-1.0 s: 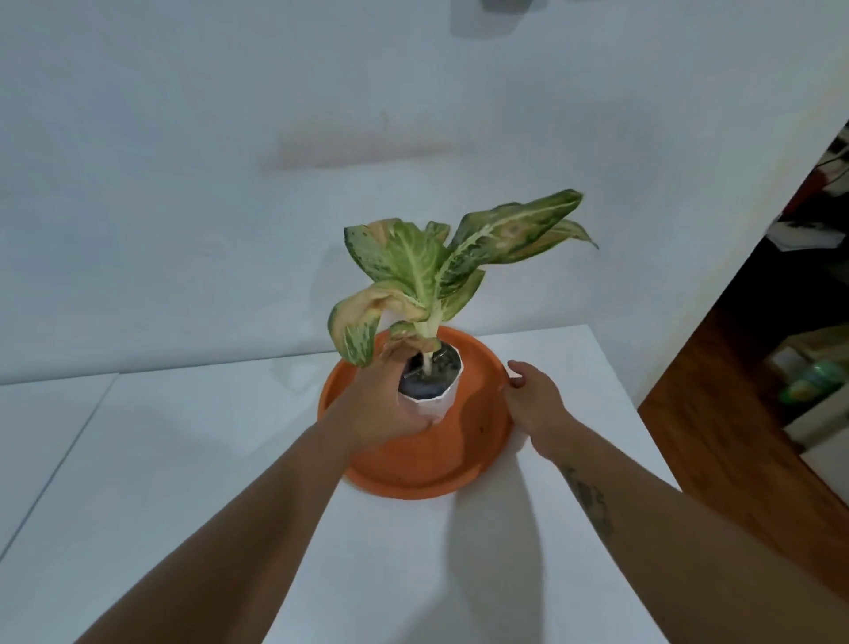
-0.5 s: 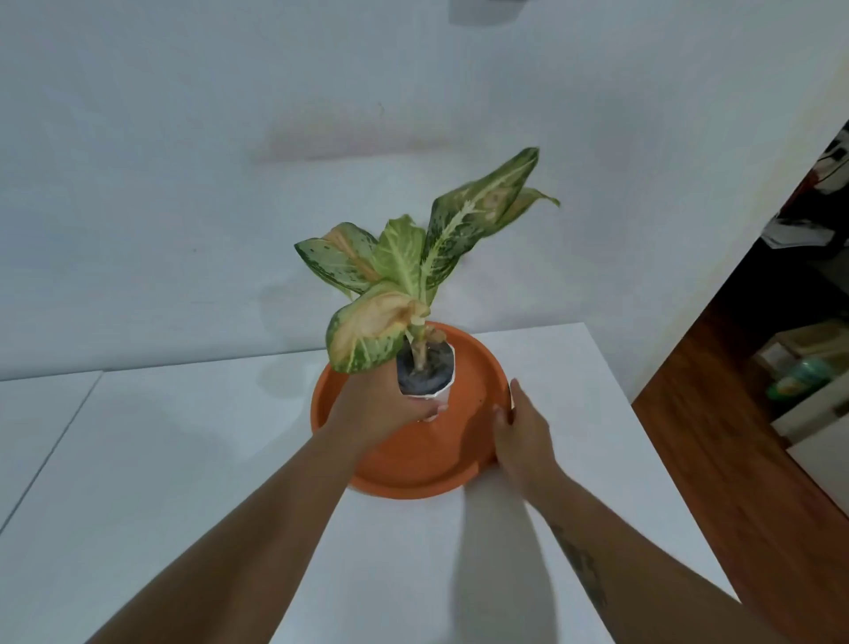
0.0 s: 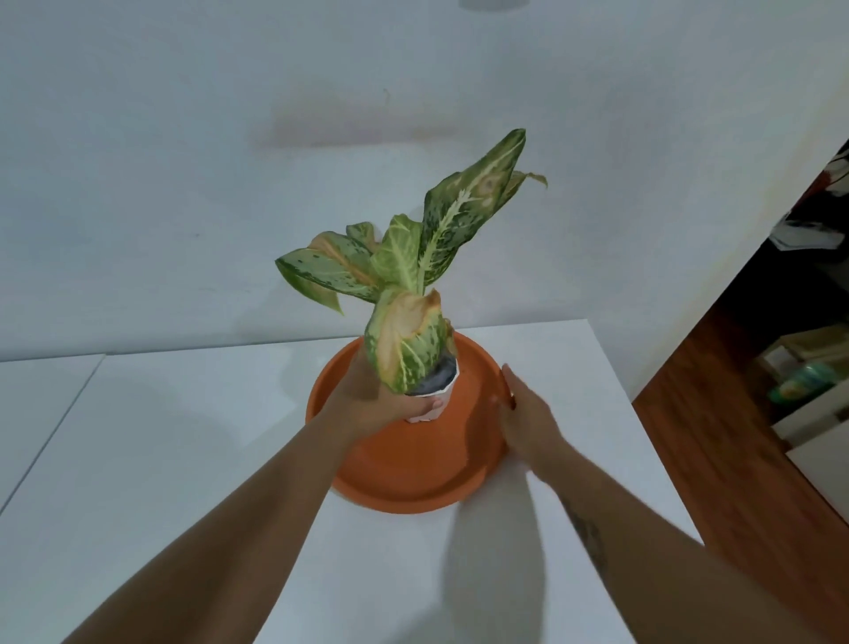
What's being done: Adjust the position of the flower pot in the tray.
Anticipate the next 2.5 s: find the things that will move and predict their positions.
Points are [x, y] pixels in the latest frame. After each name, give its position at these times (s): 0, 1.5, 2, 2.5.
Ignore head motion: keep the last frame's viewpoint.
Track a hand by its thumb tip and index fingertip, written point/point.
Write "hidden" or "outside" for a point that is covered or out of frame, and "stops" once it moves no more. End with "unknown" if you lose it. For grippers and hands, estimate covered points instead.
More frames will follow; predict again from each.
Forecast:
left hand: [432, 407]/[422, 366] [437, 403]/[398, 344] [409, 415]/[383, 360] [371, 455]/[325, 413]
right hand: [499, 396]/[511, 365] [510, 417]/[526, 390] [509, 426]/[526, 393] [515, 426]/[526, 398]

